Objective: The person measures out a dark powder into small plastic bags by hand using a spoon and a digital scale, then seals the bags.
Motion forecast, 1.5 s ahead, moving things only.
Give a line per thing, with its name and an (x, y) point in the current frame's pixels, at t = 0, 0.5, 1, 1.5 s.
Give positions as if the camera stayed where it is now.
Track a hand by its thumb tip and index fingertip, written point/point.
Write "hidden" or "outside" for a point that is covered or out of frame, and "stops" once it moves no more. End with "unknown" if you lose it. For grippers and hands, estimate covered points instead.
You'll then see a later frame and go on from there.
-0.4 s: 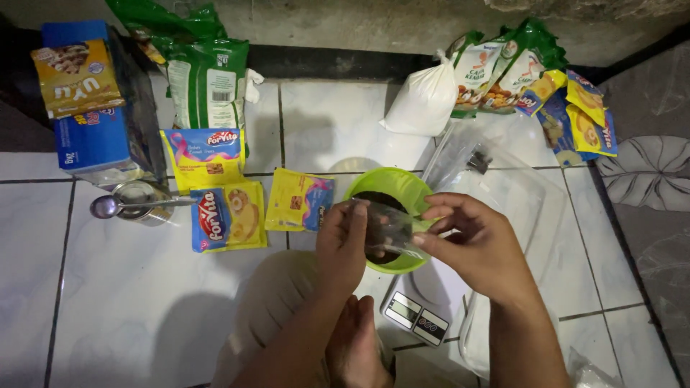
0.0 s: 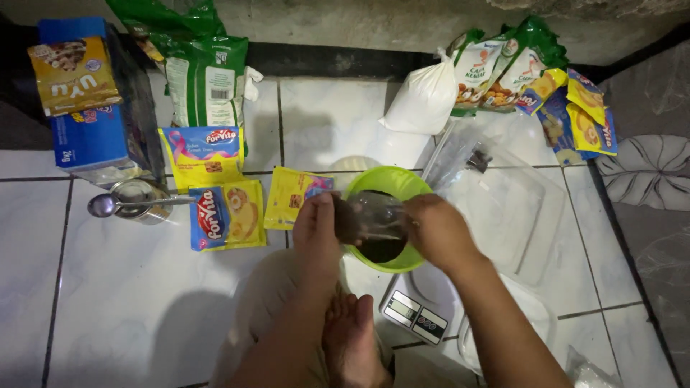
right hand: (407, 213)/(405, 202) (397, 231)/(406, 231) (398, 232)/(413, 235) (405, 234)/(407, 230)

